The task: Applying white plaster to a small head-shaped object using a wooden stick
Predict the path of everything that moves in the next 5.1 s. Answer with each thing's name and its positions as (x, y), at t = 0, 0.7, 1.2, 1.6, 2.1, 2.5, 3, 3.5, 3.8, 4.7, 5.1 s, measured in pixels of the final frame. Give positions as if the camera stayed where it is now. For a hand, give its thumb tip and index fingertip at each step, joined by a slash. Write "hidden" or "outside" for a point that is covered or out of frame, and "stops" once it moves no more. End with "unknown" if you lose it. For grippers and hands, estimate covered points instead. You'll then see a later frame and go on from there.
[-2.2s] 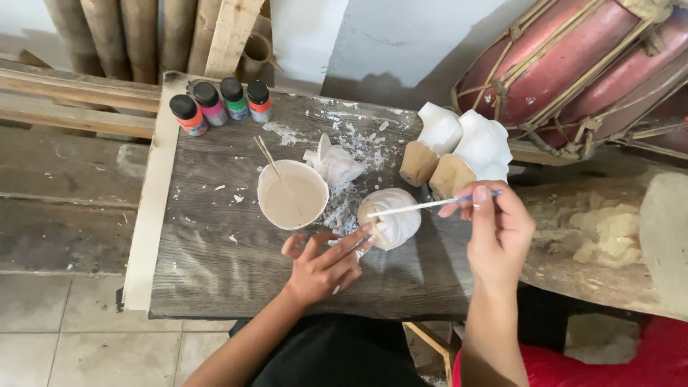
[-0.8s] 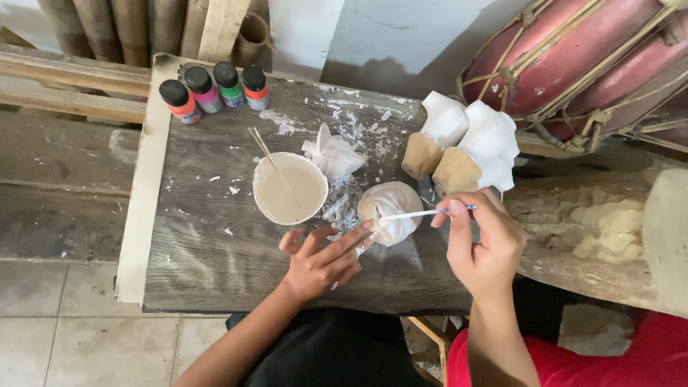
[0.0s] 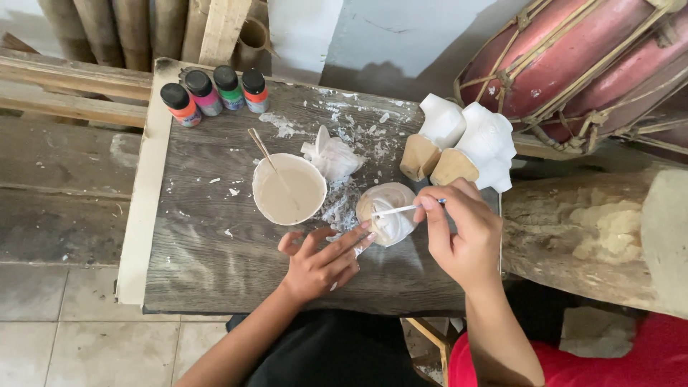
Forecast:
thin plaster-coated brush with blue handle: (409, 207) (409, 207) (413, 212) (413, 212) (380, 210) (421, 233) (420, 239) (430, 244) (441, 247) (425, 245) (433, 251)
right hand: (426, 194)/(413, 208) (424, 193)/(412, 206) (432, 199)/(419, 211) (431, 198)/(418, 208) (392, 203)/(381, 211) (442, 227)/(428, 240) (449, 245)/(430, 250) (464, 250)/(444, 253) (468, 249)/(448, 247) (458, 252)/(435, 252) (464, 256)/(442, 255)

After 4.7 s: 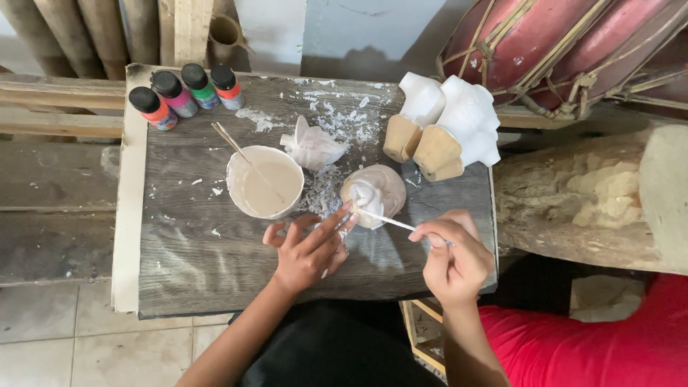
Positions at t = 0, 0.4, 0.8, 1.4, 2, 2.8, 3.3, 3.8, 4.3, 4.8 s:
thin plaster-coated brush with blue handle: (402, 225) (411, 229) (297, 187) (358, 189) (408, 191) (406, 222) (405, 226) (409, 236) (398, 227) (398, 229)
left hand: (337, 239)/(351, 222) (338, 238)/(350, 220) (335, 237)/(345, 220) (343, 243)/(339, 230) (337, 236)/(350, 213) stops
right hand: (435, 228)/(414, 230) (441, 231)/(422, 232) (320, 179)/(307, 180) (261, 195)/(264, 196) (456, 175)/(433, 184) (444, 229)/(424, 229) (438, 239)/(417, 236) (440, 242)/(421, 242) (431, 242)/(411, 241) (438, 245)/(419, 241)

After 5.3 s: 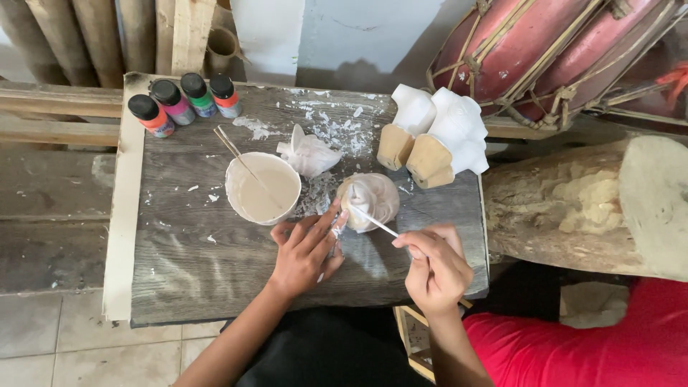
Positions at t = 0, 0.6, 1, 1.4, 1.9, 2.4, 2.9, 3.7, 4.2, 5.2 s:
small head-shaped figure: (369, 202) (368, 201) (369, 204) (375, 205) (375, 201) (370, 200) (372, 201) (381, 210) (382, 210) (371, 216)
thin plaster-coated brush with blue handle: (386, 229) (395, 237) (404, 250) (426, 249) (438, 244) (449, 234) (453, 226) (454, 227) (456, 226) (422, 219)
left hand: (334, 240)/(346, 218) (335, 237)/(341, 222) (338, 239)/(327, 243) (359, 226)/(350, 209) (365, 223)/(344, 197) (347, 216)/(338, 197) (346, 216)/(340, 188) (364, 238)/(372, 213) (372, 239)/(379, 212) (356, 244)/(373, 189)
right hand: (417, 246)/(404, 237) (427, 249)/(411, 244) (433, 263)/(420, 253) (462, 261)/(444, 255) (477, 258)/(458, 253) (487, 252)/(470, 245) (491, 238)/(471, 233) (488, 229)/(467, 229) (491, 227)/(468, 228) (443, 212)/(423, 217)

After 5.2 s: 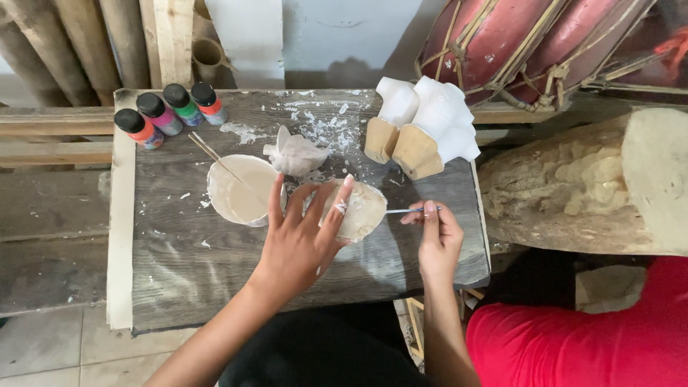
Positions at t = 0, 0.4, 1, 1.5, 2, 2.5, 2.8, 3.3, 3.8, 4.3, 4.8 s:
small head-shaped figure: (355, 211) (355, 201) (359, 205) (350, 207) (343, 221) (343, 223) (342, 207) (344, 205) (345, 206) stops
thin plaster-coated brush with blue handle: (412, 211) (423, 210) (421, 208) (368, 167) (338, 164) (311, 161) (295, 160) (408, 192) (418, 203) (398, 224) (389, 221)
left hand: (344, 240)/(352, 183) (351, 229)/(352, 164) (364, 230)/(332, 193) (357, 236)/(323, 205) (352, 238)/(322, 216) (349, 237)/(321, 218) (352, 234)/(324, 214) (353, 232)/(319, 220) (353, 232)/(320, 219) (354, 232)/(322, 220) (357, 237)/(323, 216)
right hand: (432, 202)/(413, 208) (455, 205)/(434, 210) (463, 206)/(442, 208) (405, 159)/(387, 166) (233, 191)/(237, 194) (250, 193)/(253, 195) (317, 135)/(308, 148) (454, 176)/(439, 185) (465, 207)/(440, 212) (433, 216)/(412, 226) (424, 219)/(409, 221)

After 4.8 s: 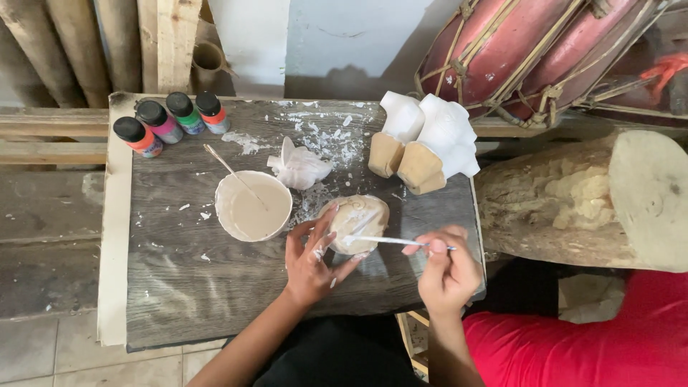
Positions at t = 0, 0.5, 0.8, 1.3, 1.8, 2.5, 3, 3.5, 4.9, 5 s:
small head-shaped figure: (357, 225) (357, 225) (357, 225) (357, 225) (358, 225) (355, 228) (355, 238) (351, 241) (357, 224) (357, 225)
thin plaster-coated brush with blue handle: (401, 242) (427, 225) (406, 238) (426, 229) (399, 244) (374, 209) (317, 208) (271, 206) (434, 237) (411, 250)
right hand: (437, 242)/(420, 242) (465, 231)/(443, 235) (437, 233)/(420, 237) (458, 230)/(441, 235) (427, 240)/(411, 244) (408, 209)/(391, 206) (249, 211)/(245, 208) (277, 196)/(278, 203) (477, 246)/(454, 248) (454, 248)/(432, 253)

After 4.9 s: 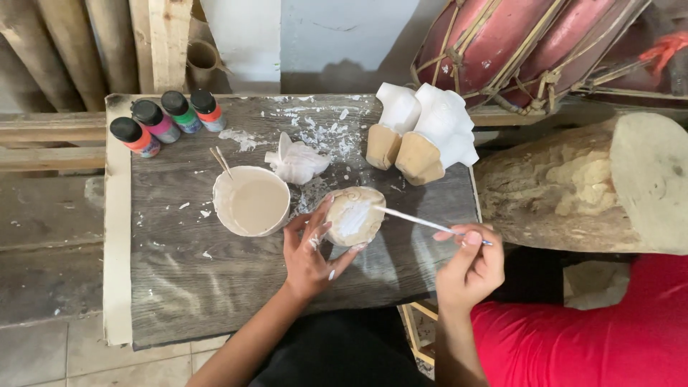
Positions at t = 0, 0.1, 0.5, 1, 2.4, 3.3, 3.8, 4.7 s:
thin plaster-coated brush with blue handle: (431, 225) (409, 239) (413, 236) (434, 229) (424, 229) (448, 212) (274, 190) (334, 175)
right hand: (475, 232)/(452, 235) (452, 235)/(430, 241) (453, 233)/(431, 238) (482, 234)/(458, 236) (469, 226)/(447, 231) (492, 223)/(468, 224) (279, 187)/(276, 185) (373, 145)/(355, 159)

